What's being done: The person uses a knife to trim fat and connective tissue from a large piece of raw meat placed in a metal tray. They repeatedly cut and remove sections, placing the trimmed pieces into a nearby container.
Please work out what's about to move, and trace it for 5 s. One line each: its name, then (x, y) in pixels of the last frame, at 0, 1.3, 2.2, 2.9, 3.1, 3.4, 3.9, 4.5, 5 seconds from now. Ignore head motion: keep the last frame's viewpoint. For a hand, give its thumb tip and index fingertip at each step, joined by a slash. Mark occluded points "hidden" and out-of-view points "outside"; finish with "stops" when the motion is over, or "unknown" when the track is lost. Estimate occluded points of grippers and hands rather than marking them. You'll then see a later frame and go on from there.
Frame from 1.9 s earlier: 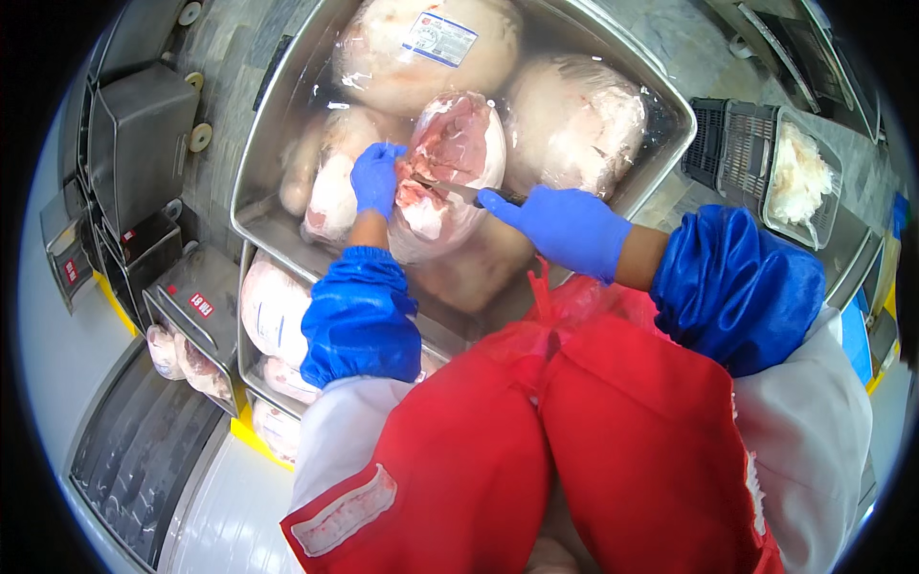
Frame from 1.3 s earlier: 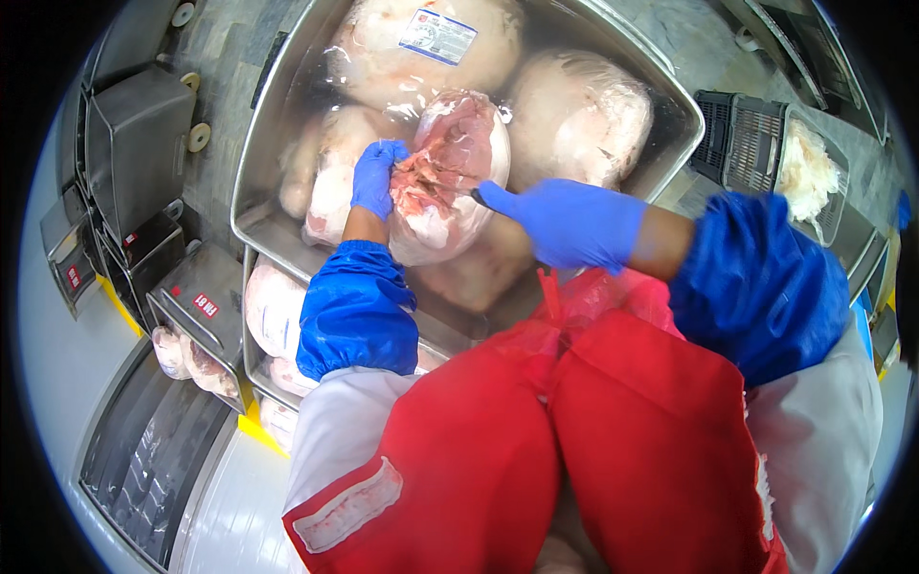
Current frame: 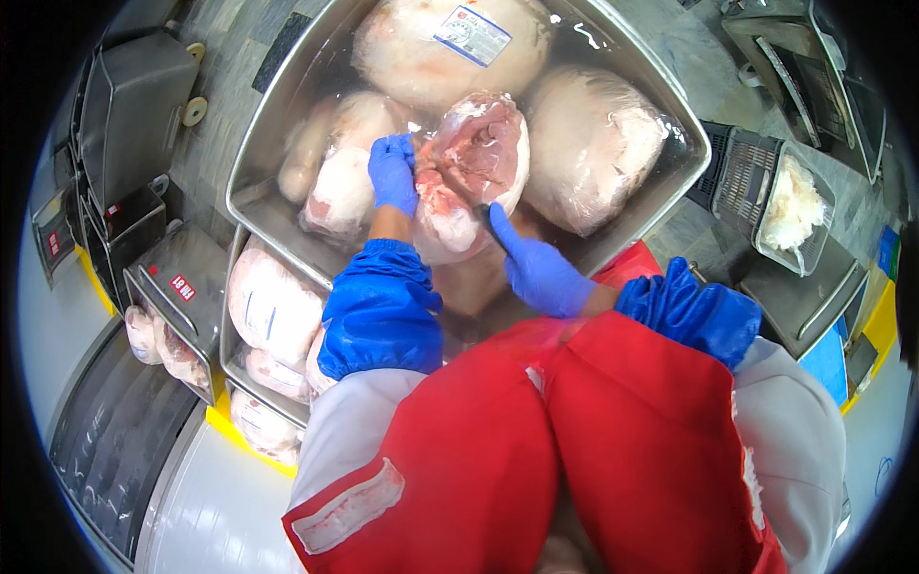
black-handled knife: (481, 211) (549, 180) (714, 195) (850, 238) (858, 247) (865, 237) (634, 154) (369, 276) (388, 261)
left hand: (397, 140)/(406, 138) (382, 206)/(390, 200) (628, 190)/(632, 180) (837, 231)/(823, 205) (829, 222)/(813, 188) (770, 187)/(759, 168) (540, 222)/(537, 208) (388, 274)/(389, 262) (403, 261)/(408, 248)
right hand: (512, 264)/(500, 206) (604, 223)/(574, 177) (697, 258)/(691, 222) (829, 263)/(832, 235) (844, 265)/(843, 247) (849, 248)/(849, 242) (640, 215)/(636, 195) (501, 120)/(488, 124) (478, 191)/(470, 178)

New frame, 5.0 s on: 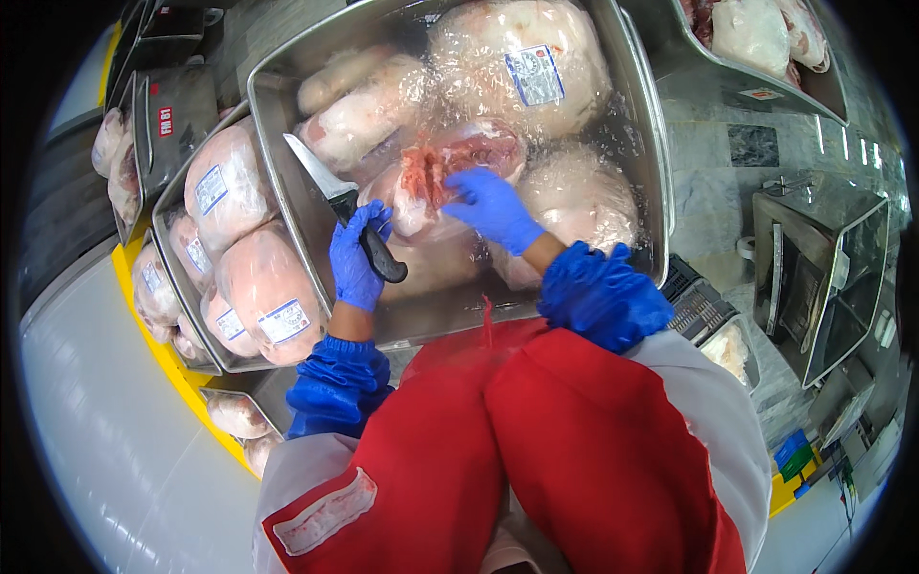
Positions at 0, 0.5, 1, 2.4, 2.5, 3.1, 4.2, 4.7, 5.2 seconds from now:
black-handled knife: (345, 205) (354, 167) (441, 129) (480, 174) (475, 174) (466, 157) (447, 191) (466, 209) (495, 206)
large cut-open piece of raw meat: (442, 177) (498, 187) (498, 187) (445, 180) (445, 179) (435, 177) (447, 170) (447, 181) (438, 188)
left hand: (356, 214)/(367, 206) (372, 181)/(386, 172) (463, 158)/(473, 149) (409, 180)/(394, 167) (408, 181)/(394, 167) (414, 183)/(403, 170) (394, 180)/(388, 174) (419, 214)/(408, 199) (436, 228)/(425, 219)
right hand: (453, 196)/(455, 181) (713, 273)/(705, 270) (698, 290)/(699, 282) (529, 219)/(510, 202) (525, 215)/(509, 201) (516, 184)/(491, 168) (471, 241)/(465, 195) (492, 265)/(481, 216) (548, 255)/(517, 203)

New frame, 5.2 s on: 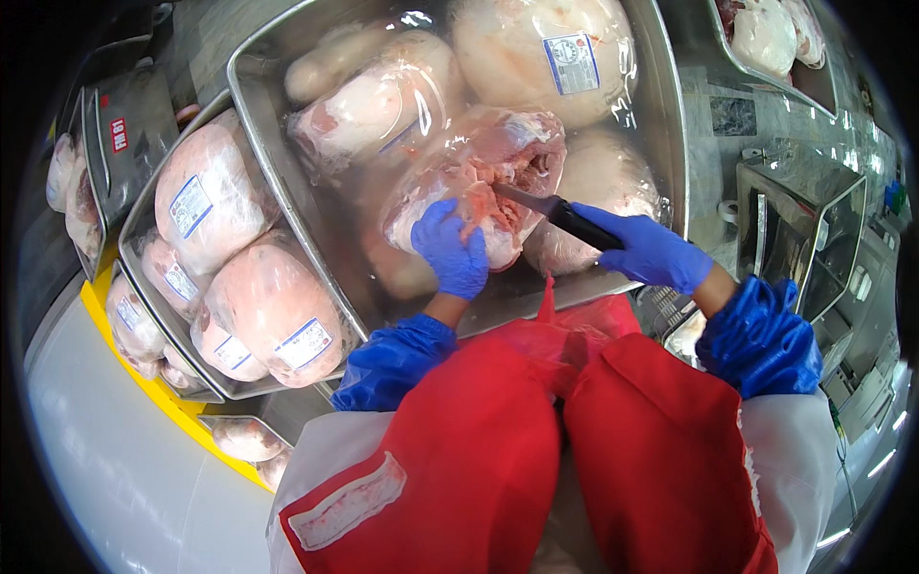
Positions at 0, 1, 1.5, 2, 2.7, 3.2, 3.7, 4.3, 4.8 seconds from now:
black-handled knife: (554, 210) (542, 199) (530, 200) (569, 201) (562, 193) (525, 195) (560, 191) (565, 218) (537, 234)
left hand: (476, 230)/(464, 221) (470, 222)/(457, 210) (457, 210)/(445, 187) (445, 168)/(449, 165) (443, 140)/(446, 139) (489, 199)/(459, 183) (455, 195)/(440, 195) (454, 226)/(443, 221) (452, 216)/(439, 206)
right hand: (611, 259)/(577, 207) (597, 238)/(555, 191) (580, 229)/(543, 194) (622, 224)/(585, 195) (612, 224)/(575, 185) (576, 220)/(540, 197) (608, 215)/(570, 185) (607, 247)/(572, 201) (581, 259)/(552, 225)

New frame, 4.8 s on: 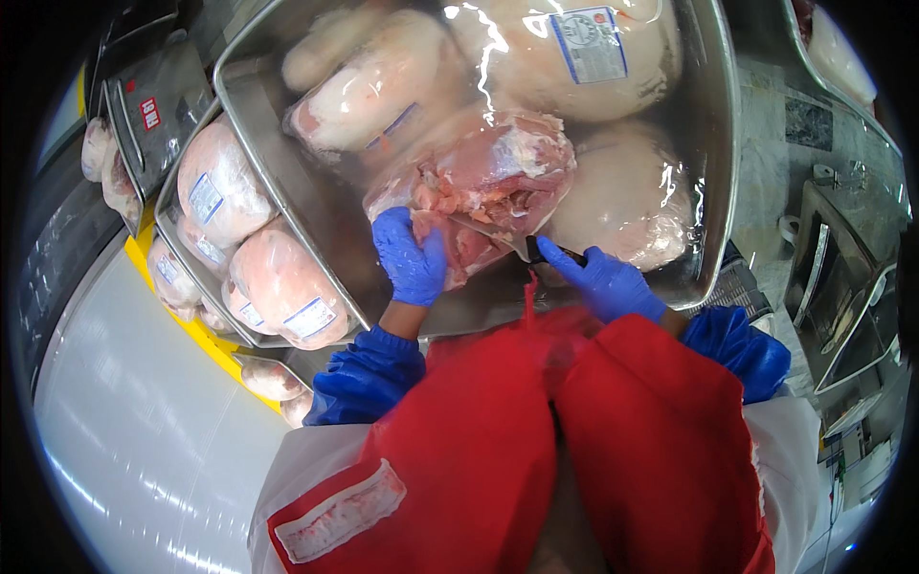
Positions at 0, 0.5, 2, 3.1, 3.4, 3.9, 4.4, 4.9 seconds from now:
black-handled knife: (530, 248) (534, 240) (500, 230) (481, 215) (472, 215) (516, 250) (513, 235) (546, 228)
large cut-open piece of raw meat: (474, 194) (484, 187) (471, 192) (483, 176) (485, 178) (477, 185) (470, 183) (471, 181)
left hand: (432, 225)/(418, 213) (424, 193)/(415, 181) (419, 198)/(401, 178) (417, 182)/(399, 170) (424, 182)/(403, 168) (437, 190)/(417, 178) (436, 187)/(417, 174) (430, 184)/(412, 171)
right hand: (578, 282)/(546, 242) (586, 287)/(551, 227) (565, 285)/(517, 226) (532, 287)/(507, 219) (508, 281)/(490, 213) (535, 305)/(523, 261) (558, 304)/(534, 232) (596, 279)/(559, 225)

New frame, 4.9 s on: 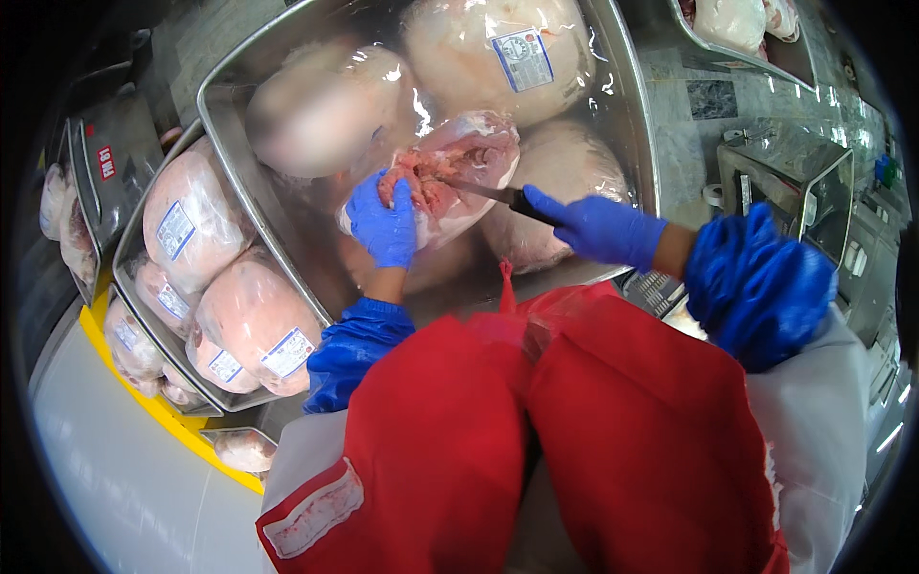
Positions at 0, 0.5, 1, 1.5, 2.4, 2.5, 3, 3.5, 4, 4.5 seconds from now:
black-handled knife: (514, 198) (516, 177) (499, 196) (510, 183) (495, 202) (485, 200) (508, 181) (500, 209) (456, 177) (523, 181)
left hand: (406, 184)/(387, 175) (402, 187)/(382, 180) (393, 189)/(375, 181) (400, 184)/(382, 178) (395, 185)/(378, 178) (400, 183)/(383, 175) (400, 181)/(382, 175) (398, 182)/(379, 174) (401, 181)/(379, 173) (412, 157)/(396, 153)
right hand: (565, 233)/(525, 193) (577, 189)/(519, 169) (547, 226)/(510, 188) (566, 209)/(516, 175) (535, 228)/(517, 204) (512, 230)/(498, 189) (565, 214)/(518, 174) (537, 251)/(515, 200) (471, 225)/(478, 177) (564, 228)/(545, 169)

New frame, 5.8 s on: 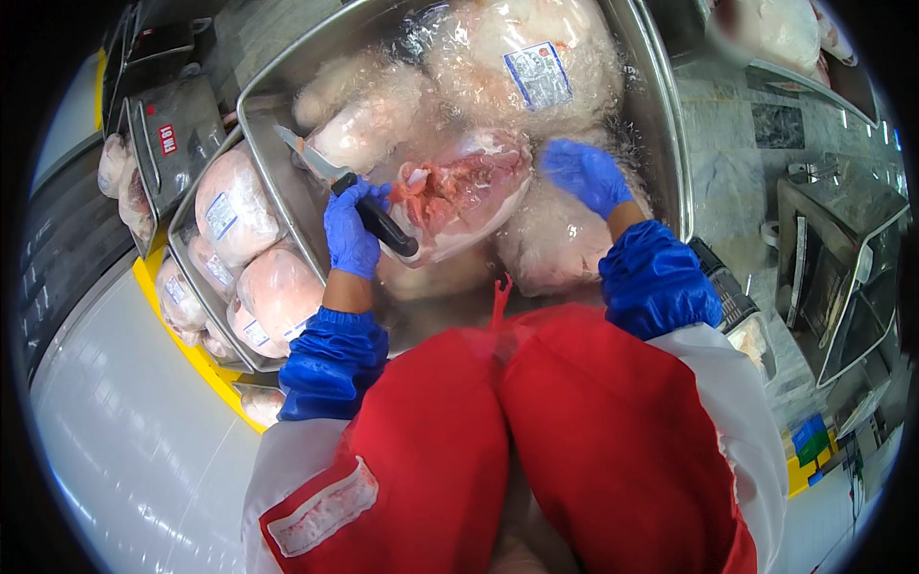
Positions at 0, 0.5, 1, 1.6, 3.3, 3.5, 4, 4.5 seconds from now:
black-handled knife: (346, 187) (347, 187) (426, 151) (512, 220) (489, 244) (488, 260) (510, 196) (586, 213)
large cut-open piece of raw meat: (459, 191) (459, 191) (459, 191) (461, 198) (465, 208) stops
left hand: (361, 184)/(362, 178) (361, 183)/(362, 177) (447, 158)/(444, 144) (410, 191)/(398, 187) (447, 212)/(442, 193) (441, 214)/(436, 204) (425, 216)/(428, 208) (439, 216)/(432, 206)
right hand: (560, 151)/(547, 144) (528, 155)/(511, 155) (469, 216)/(461, 159) (581, 261)/(531, 210) (522, 296)/(490, 256) (531, 306)/(497, 257) (538, 264)/(532, 205) (607, 259)/(600, 215)

